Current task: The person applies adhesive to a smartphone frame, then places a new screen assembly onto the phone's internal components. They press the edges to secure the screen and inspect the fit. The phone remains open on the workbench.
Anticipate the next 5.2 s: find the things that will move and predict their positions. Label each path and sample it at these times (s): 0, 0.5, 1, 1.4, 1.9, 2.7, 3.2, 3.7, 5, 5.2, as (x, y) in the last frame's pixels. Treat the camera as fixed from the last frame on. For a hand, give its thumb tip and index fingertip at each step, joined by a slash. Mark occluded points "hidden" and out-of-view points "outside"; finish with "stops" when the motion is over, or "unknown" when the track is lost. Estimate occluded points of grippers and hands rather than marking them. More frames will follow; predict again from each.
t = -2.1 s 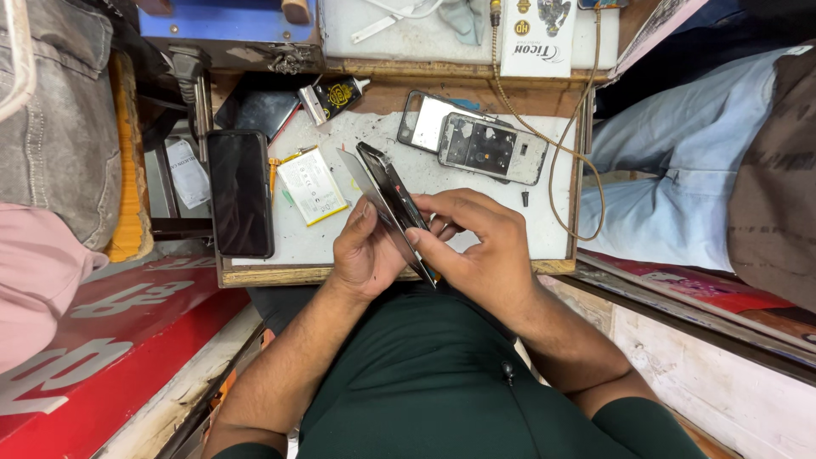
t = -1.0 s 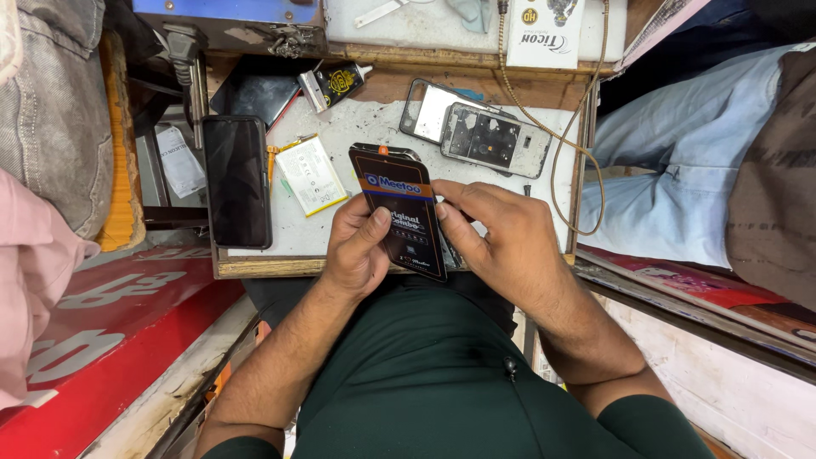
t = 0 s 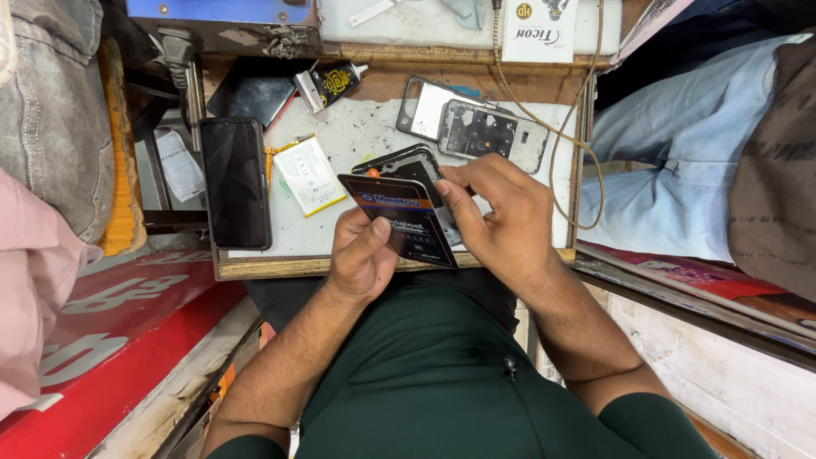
replacement phone screen with Meetoo label: (400, 221) (405, 221) (358, 208) (343, 204) (329, 196) (353, 168) (343, 185) (368, 217) (464, 204) (473, 199)
open smartphone body with internal components: (416, 176) (409, 176) (389, 192) (373, 184) (366, 183) (394, 154) (382, 173) (395, 196) (432, 190) (438, 203)
left hand: (382, 223)/(403, 204) (387, 231)/(400, 213) (343, 217)/(362, 186) (324, 208)/(347, 171) (312, 202)/(333, 164) (334, 179)/(353, 146) (327, 190)/(350, 154) (353, 220)/(376, 189) (443, 219)/(449, 198) (425, 186)/(417, 156)
right hand: (441, 182)/(444, 168) (436, 184)/(440, 165) (422, 209)/(429, 183) (427, 209)/(431, 194) (426, 213)/(430, 193) (422, 216)/(429, 174) (429, 237)/(423, 217) (438, 235)/(421, 214) (495, 164)/(449, 161) (499, 163)/(461, 169)

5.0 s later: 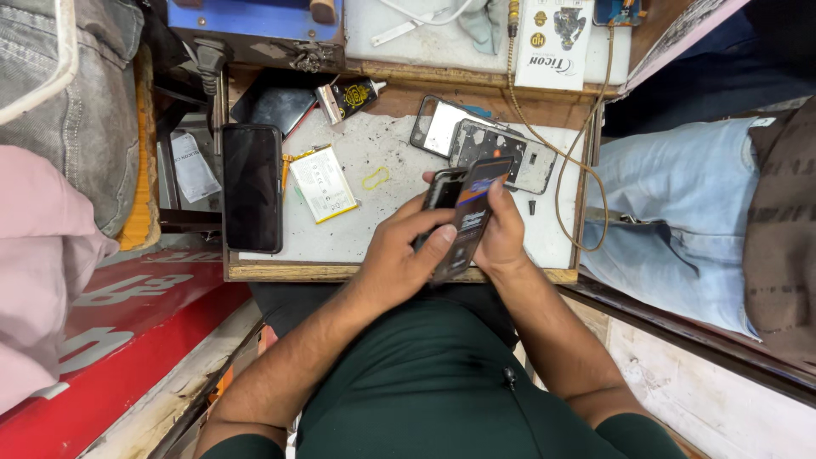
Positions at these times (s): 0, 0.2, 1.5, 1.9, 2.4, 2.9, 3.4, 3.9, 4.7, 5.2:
replacement phone screen with Meetoo label: (472, 219) (480, 215) (511, 179) (509, 175) (515, 186) (514, 202) (439, 221) (385, 185) (376, 197) (400, 196)
open smartphone body with internal components: (441, 204) (446, 217) (473, 178) (467, 177) (472, 186) (468, 195) (412, 211) (429, 193) (422, 203) (402, 199)
left hand: (451, 233)/(457, 213) (435, 200)/(429, 171) (431, 217)/(425, 202) (429, 223)/(419, 213) (431, 238)/(422, 232) (419, 236)/(417, 211) (428, 229)/(440, 219) (370, 194)/(396, 170) (366, 209)/(387, 179) (391, 211)/(398, 185)
right hand: (503, 182)/(458, 177) (507, 182)/(470, 185) (547, 156)/(512, 144) (550, 153)/(516, 139) (558, 163)/(524, 148) (567, 189)/(528, 162) (474, 195)/(440, 189) (446, 264)/(449, 268) (468, 257)/(465, 242) (468, 254)/(445, 228)

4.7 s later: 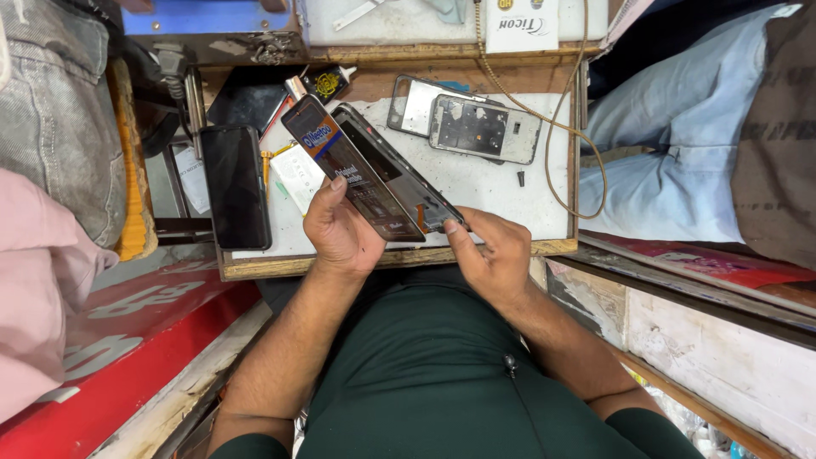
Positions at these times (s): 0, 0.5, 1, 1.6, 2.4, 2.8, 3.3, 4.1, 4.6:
replacement phone screen with Meetoo label: (349, 170) (374, 167) (385, 179) (434, 225) (405, 185) (386, 172) (368, 152) (346, 131) (338, 133)
open smartphone body with internal components: (396, 171) (377, 169) (386, 180) (440, 200) (405, 185) (386, 172) (368, 152) (346, 131) (338, 133)
left hand: (339, 182)/(360, 151) (367, 182)/(372, 156) (375, 182)/(338, 130) (418, 234)/(417, 187) (359, 181)/(420, 173) (340, 169)/(407, 161) (325, 151)/(391, 135) (309, 151)/(371, 114) (305, 157)/(359, 116)
right hand: (451, 221)/(447, 207) (453, 220)/(430, 198) (435, 235)/(429, 211) (464, 215)/(463, 184) (422, 224)/(417, 190) (427, 188)/(423, 157) (650, 449)/(623, 436) (450, 224)/(446, 243) (421, 244)/(424, 254)

